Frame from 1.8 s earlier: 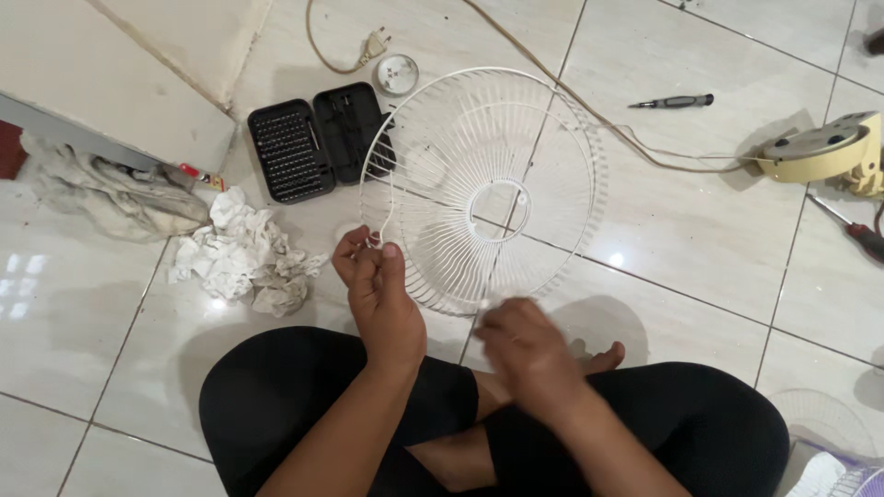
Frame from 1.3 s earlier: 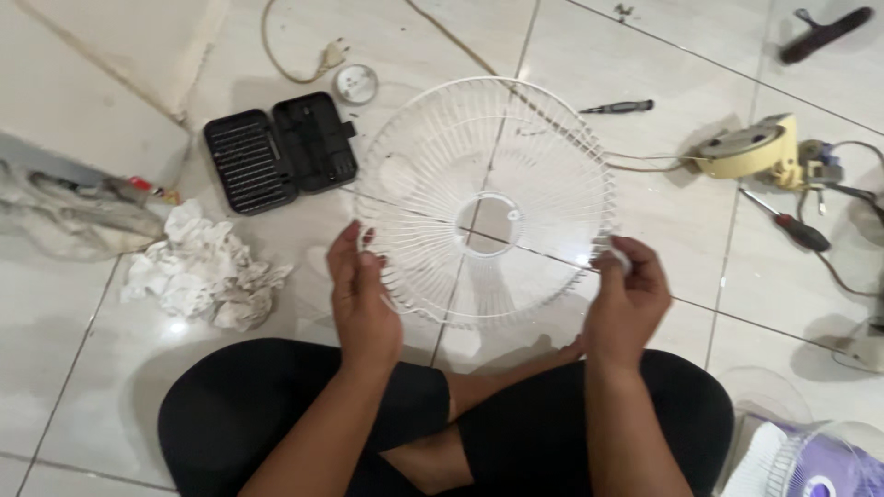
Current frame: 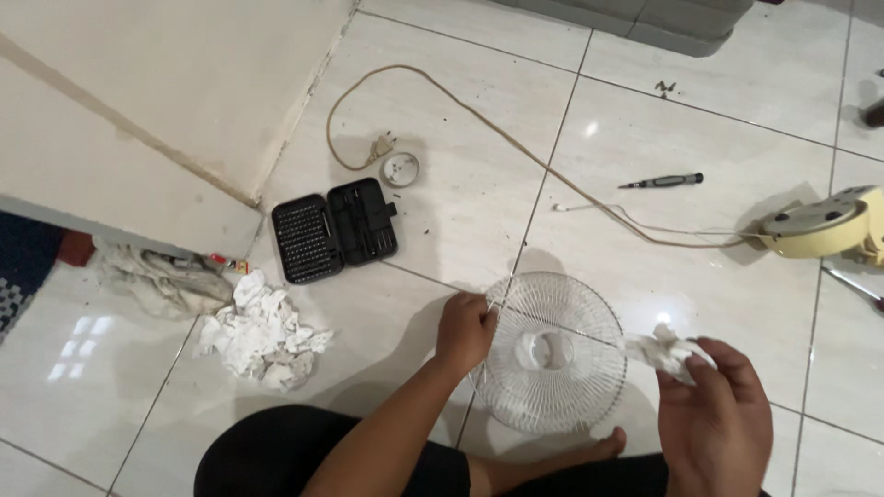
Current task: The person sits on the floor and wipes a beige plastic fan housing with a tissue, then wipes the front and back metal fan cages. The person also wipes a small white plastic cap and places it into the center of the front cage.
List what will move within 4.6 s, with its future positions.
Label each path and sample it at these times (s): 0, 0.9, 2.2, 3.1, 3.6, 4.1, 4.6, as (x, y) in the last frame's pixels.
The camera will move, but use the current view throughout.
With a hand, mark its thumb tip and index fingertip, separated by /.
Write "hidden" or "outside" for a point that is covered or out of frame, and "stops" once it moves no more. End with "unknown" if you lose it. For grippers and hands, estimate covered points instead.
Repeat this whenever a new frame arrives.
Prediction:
small round white plastic cap: (401, 168) (461, 203) (569, 395) (572, 432) (560, 395) (554, 382) (577, 411)
crumpled white tissue: (670, 353) (642, 372) (626, 391) (632, 395) (608, 391) (616, 395) (596, 414)
left hand: (500, 309)/(484, 322) (440, 195)/(475, 179) (581, 440)/(604, 344) (548, 481)/(581, 375) (549, 444)/(555, 339) (547, 418)/(545, 327) (562, 449)/(567, 357)
right hand: (698, 363)/(705, 344) (667, 378)/(662, 358) (619, 432)/(623, 429) (627, 436)/(629, 429) (622, 404)/(615, 380) (625, 412)/(629, 384) (582, 443)/(589, 429)

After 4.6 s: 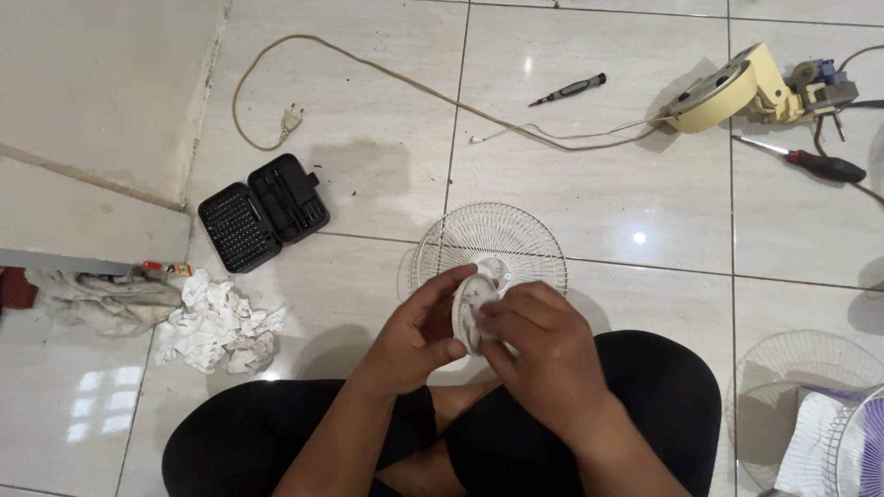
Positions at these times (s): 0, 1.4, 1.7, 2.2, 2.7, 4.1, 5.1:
white wire front fan cage: (862, 447) (862, 447) (862, 447) (862, 447) (862, 447) (862, 447) outside
small round white plastic cap: (474, 312) (458, 320) (459, 312) (459, 312) (435, 305) (719, 452) (634, 291)
crumpled white tissue: (488, 309) (469, 323) (464, 331) (478, 341) (490, 269) hidden hidden
left hand: (460, 347)/(468, 269) (447, 348)/(461, 273) (443, 339)/(464, 270) (434, 337)/(460, 270) (391, 315)/(433, 264) (716, 453)/(721, 410) (623, 307)/(646, 244)
right hand: (481, 339)/(480, 323) (466, 367)/(460, 351) (475, 347)/(476, 331) (476, 357)/(477, 339) (493, 255)/(488, 259) outside (743, 426)/(744, 370)

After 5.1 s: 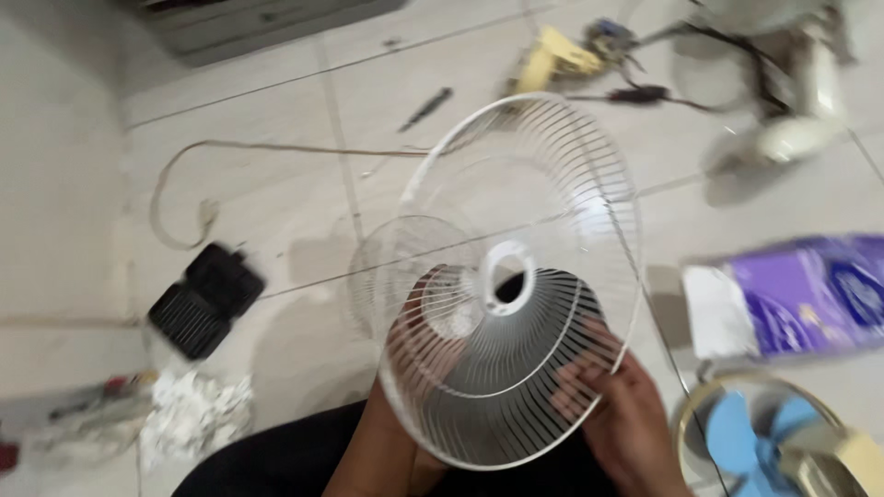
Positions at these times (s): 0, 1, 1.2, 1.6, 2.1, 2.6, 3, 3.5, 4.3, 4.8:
white wire front fan cage: (508, 280) (484, 332) (530, 355) (540, 369) (542, 338) (520, 326) (522, 322) (500, 348) (410, 371) (453, 377)
small round white plastic cap: (449, 304) (405, 354) (461, 364) (550, 376) (528, 362) (532, 365) (564, 372) (675, 383) (669, 408) (709, 435)
left hand: (431, 321)/(456, 262) (415, 402)/(395, 320) (470, 411)/(451, 327) (547, 415)/(543, 342) (532, 407)/(514, 328) (531, 400)/(526, 336) (517, 403)/(489, 323) (502, 405)/(452, 350) (548, 443)/(482, 351) (594, 492)/(504, 379)
right hand: (590, 372)/(588, 325) (490, 416)/(459, 406) (509, 432)/(473, 427) (516, 459)/(498, 479) outside (550, 423)/(581, 362) (558, 415)/(576, 355) (734, 383)/(661, 357) (666, 455)/(698, 373) (705, 483)/(739, 403)

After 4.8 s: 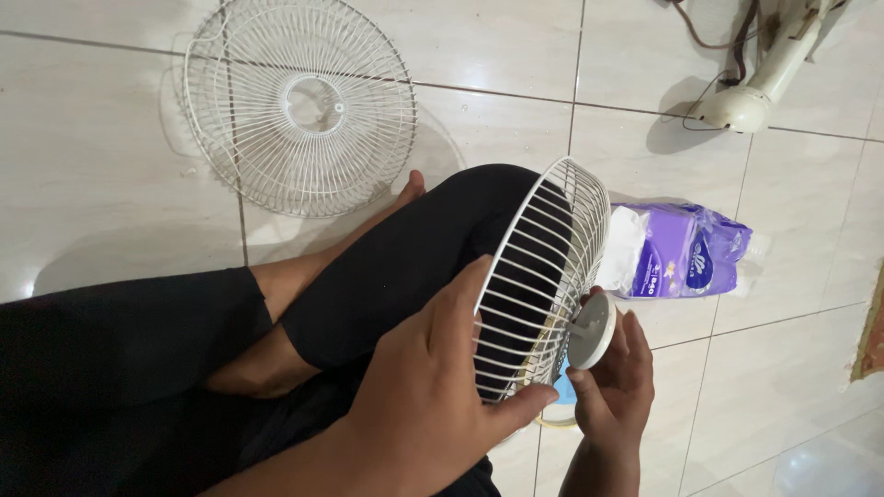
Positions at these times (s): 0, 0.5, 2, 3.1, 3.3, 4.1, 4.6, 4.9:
white wire back fan cage with handle: (304, 106) (304, 106) (304, 106) (304, 106) (304, 106) (304, 106) (314, 79) outside
white wire front fan cage: (546, 287) (603, 303) (646, 293) (590, 351) (585, 353) (646, 97) (568, 106) (607, 101)
small round white plastic cap: (591, 330) (608, 345) (604, 329) (575, 348) (572, 350) (625, 95) (566, 111) (605, 102)
left hand: (549, 399)/(482, 261) (579, 430)/(524, 296) (521, 413)/(476, 288) (356, 237)/(227, 254) (347, 237)/(193, 272) (267, 158)/(200, 121) (149, 106)/(152, 100) outside
right hand: (571, 365)/(630, 311) (573, 371)/(640, 332) (548, 358)/(578, 320) (588, 313)/(686, 338) (588, 305)/(693, 329) (600, 175)/(632, 184) (500, 183)/(500, 167) (504, 203)/(524, 186)

